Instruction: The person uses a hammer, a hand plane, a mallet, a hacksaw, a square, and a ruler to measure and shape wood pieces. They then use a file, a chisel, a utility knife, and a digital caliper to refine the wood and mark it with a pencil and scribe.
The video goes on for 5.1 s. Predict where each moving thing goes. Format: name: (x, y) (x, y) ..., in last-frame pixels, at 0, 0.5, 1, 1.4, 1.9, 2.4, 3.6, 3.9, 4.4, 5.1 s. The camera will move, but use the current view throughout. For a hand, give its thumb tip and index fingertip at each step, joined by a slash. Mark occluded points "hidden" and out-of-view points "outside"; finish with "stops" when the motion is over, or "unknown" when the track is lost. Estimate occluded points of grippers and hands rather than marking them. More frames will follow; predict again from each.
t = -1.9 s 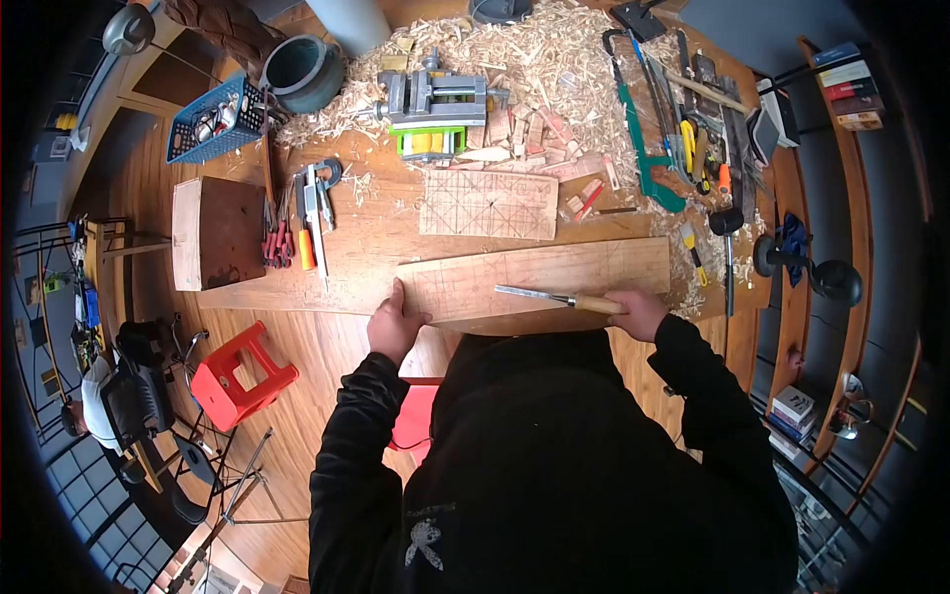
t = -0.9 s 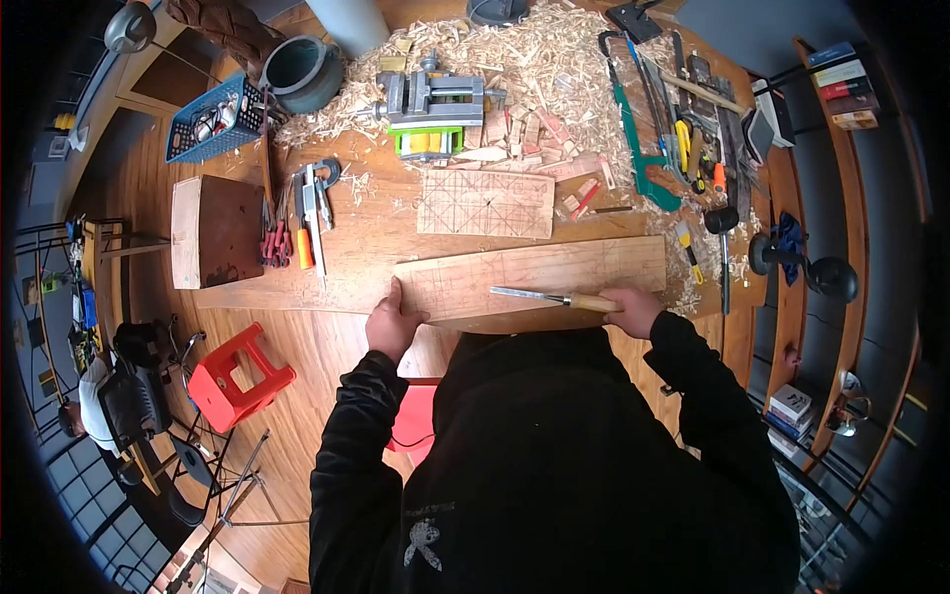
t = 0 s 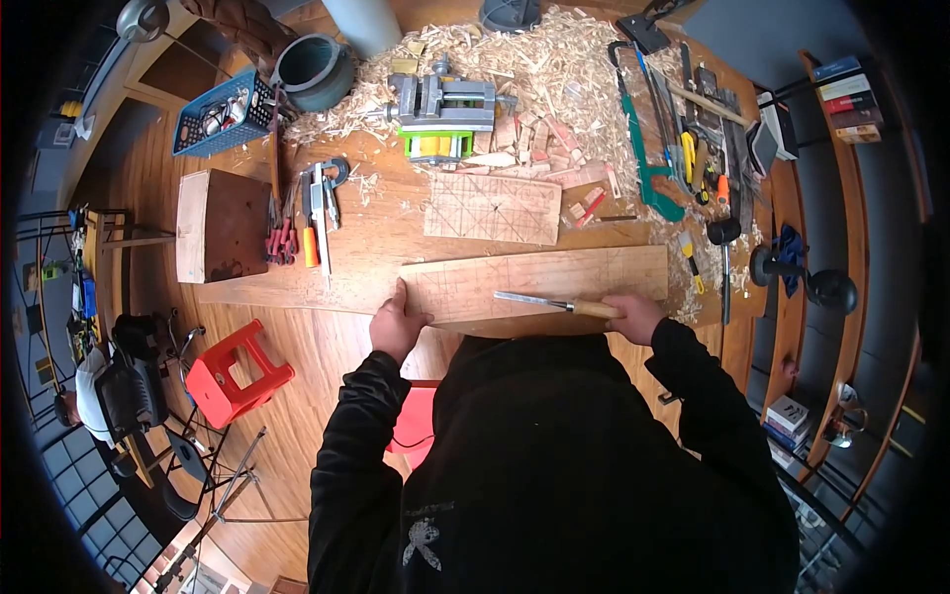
wooden-handled chisel: (564, 304) (564, 303) (563, 302) (562, 303) (565, 302) (565, 300) (689, 196) (682, 166) (677, 148) (676, 150)
right hand: (609, 325)/(605, 306) (609, 324)/(604, 303) (610, 323)/(604, 303) (611, 323)/(605, 304) (612, 323)/(606, 303) (612, 324)/(606, 302) (679, 246)/(685, 242) (673, 208)/(676, 206) (674, 203)/(686, 194) (670, 225)/(682, 212)

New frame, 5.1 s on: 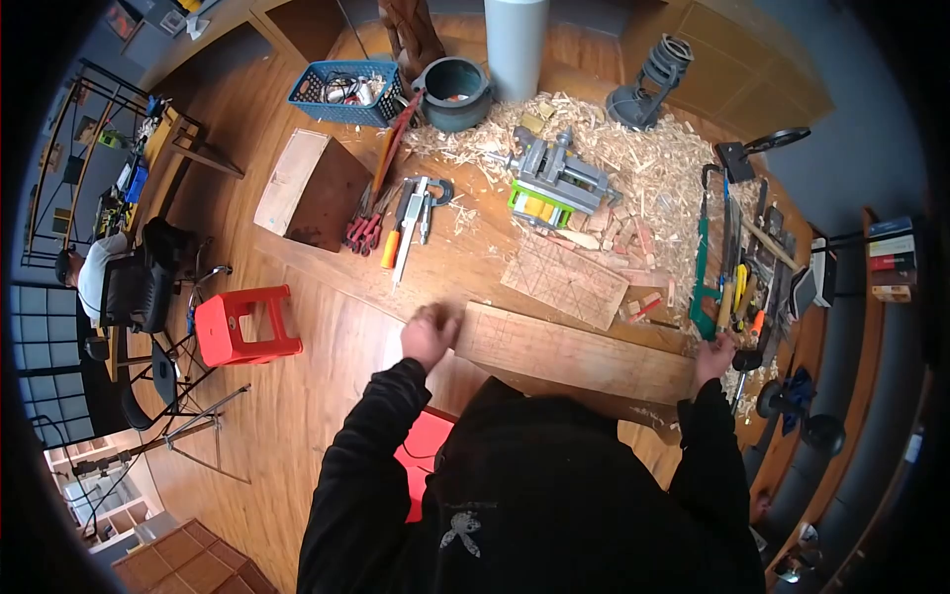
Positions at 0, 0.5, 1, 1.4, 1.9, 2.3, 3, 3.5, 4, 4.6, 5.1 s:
orange-handled flat file: (393, 236) (395, 235) (389, 232) (440, 270) (588, 374) (576, 365) (595, 371) (589, 371) (590, 366) (585, 363) (594, 364)
left hand: (456, 319)/(440, 306) (397, 258)/(381, 257) (390, 250)/(379, 251) (442, 280)/(430, 271) (575, 389)/(586, 366) (491, 352)/(489, 309) (481, 353)/(486, 303) stops
right hand: (705, 342)/(718, 334) (692, 354)/(700, 345) (676, 371)/(681, 363) (649, 362)/(653, 351) (579, 388)/(578, 367) (589, 386)/(588, 370) (609, 392)/(607, 374) (604, 392)/(608, 382) (599, 381)/(596, 371) (593, 376)/(588, 362) (603, 376)/(600, 362)

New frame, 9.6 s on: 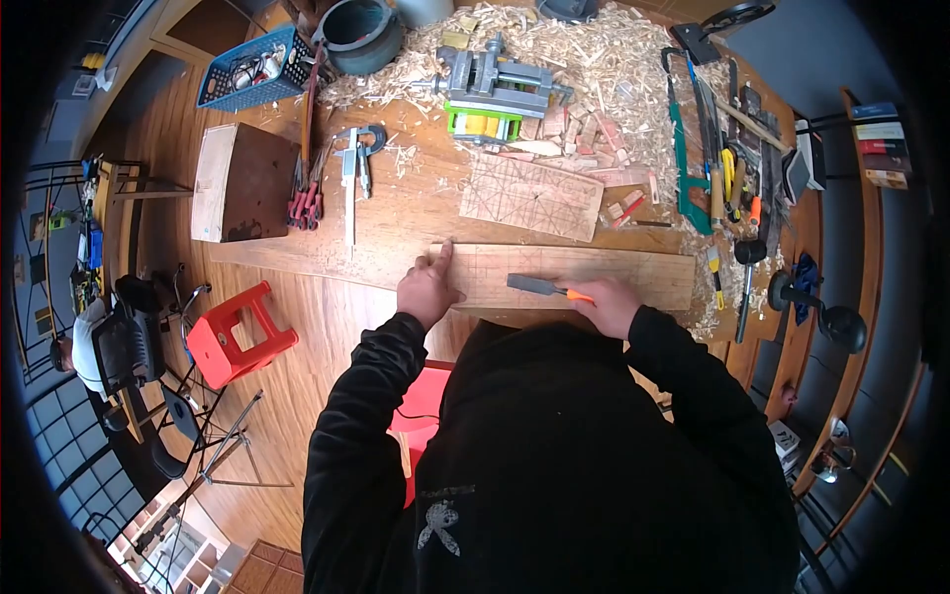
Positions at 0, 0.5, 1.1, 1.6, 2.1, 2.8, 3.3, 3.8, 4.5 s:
orange-handled flat file: (561, 291) (564, 285) (577, 285) (592, 280) (607, 281) (625, 290) (679, 261) (751, 198) (743, 192)
right hand: (576, 304)/(565, 290) (577, 297)/(566, 285) (591, 296)/(581, 284) (605, 295)/(595, 280) (617, 299)/(610, 284) (638, 309)/(637, 298) (664, 285)/(663, 287) (735, 204)/(734, 209) (740, 206)/(739, 207)

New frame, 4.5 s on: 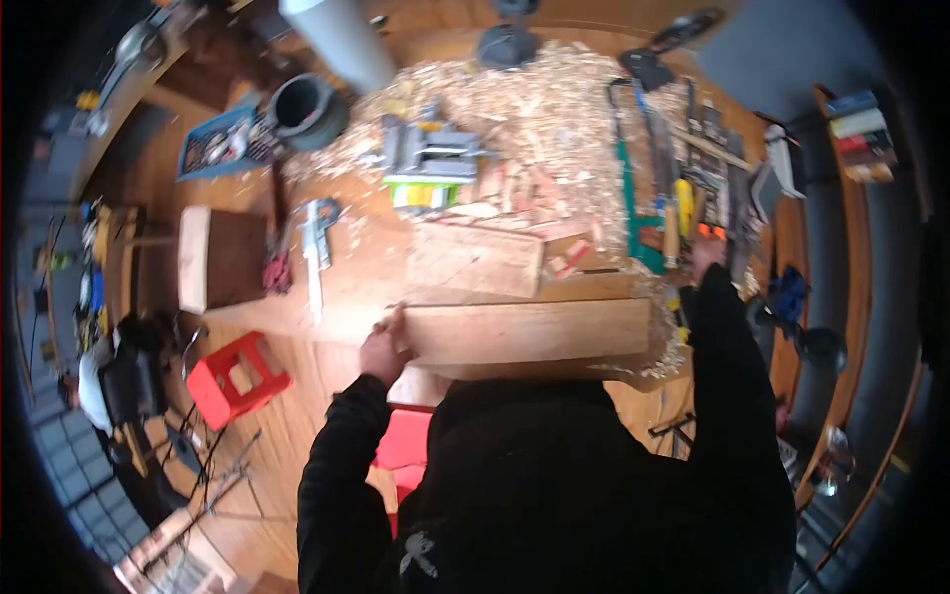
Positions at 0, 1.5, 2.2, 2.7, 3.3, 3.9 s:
digital caliper: (312, 252) (307, 242) (361, 247) (489, 293) (504, 344) (543, 362)
left hand: (413, 354)/(399, 304) (314, 276)/(307, 279) (368, 300)/(359, 310) (467, 357)/(451, 351) (403, 315)/(387, 290) (438, 254)/(421, 232)
right hand: (705, 235)/(705, 235) (651, 335)/(661, 327) (539, 320)/(539, 309) (496, 321)/(501, 334) (515, 360)/(532, 368) (548, 378)/(559, 391)

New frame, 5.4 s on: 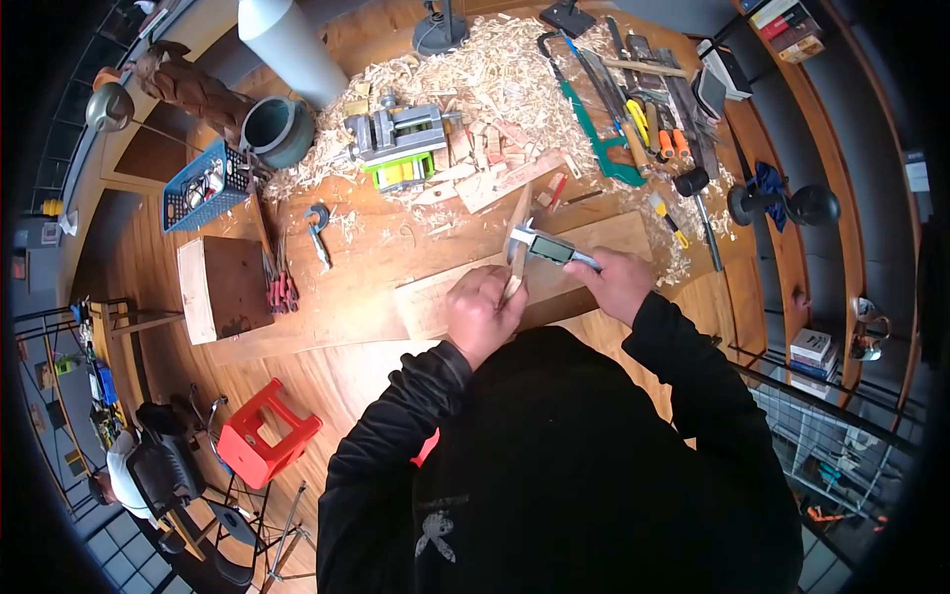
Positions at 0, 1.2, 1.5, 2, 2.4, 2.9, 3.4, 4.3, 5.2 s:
digital caliper: (551, 249) (548, 242) (548, 237) (584, 188) (556, 207) (531, 221) (532, 223) (534, 234) (522, 225)
short wooden board with grid markings: (518, 242) (508, 249) (510, 246) (499, 247) (471, 259) (481, 258) (484, 259) (485, 271) (480, 264)
left hand: (518, 282)/(509, 277) (510, 277)/(495, 289) (513, 274)/(498, 281) (489, 276)/(477, 282) (467, 269)/(456, 261) (477, 271)/(465, 259) (483, 271)/(475, 260) (480, 278)/(474, 268) (479, 275)/(471, 257)
right hand: (568, 269)/(590, 274) (565, 266)/(591, 271) (566, 260)/(591, 264) (591, 220)/(607, 253) (574, 229)/(604, 241) (550, 244)/(594, 238) (557, 245)/(597, 231) (570, 248)/(580, 229) (551, 249)/(561, 226)

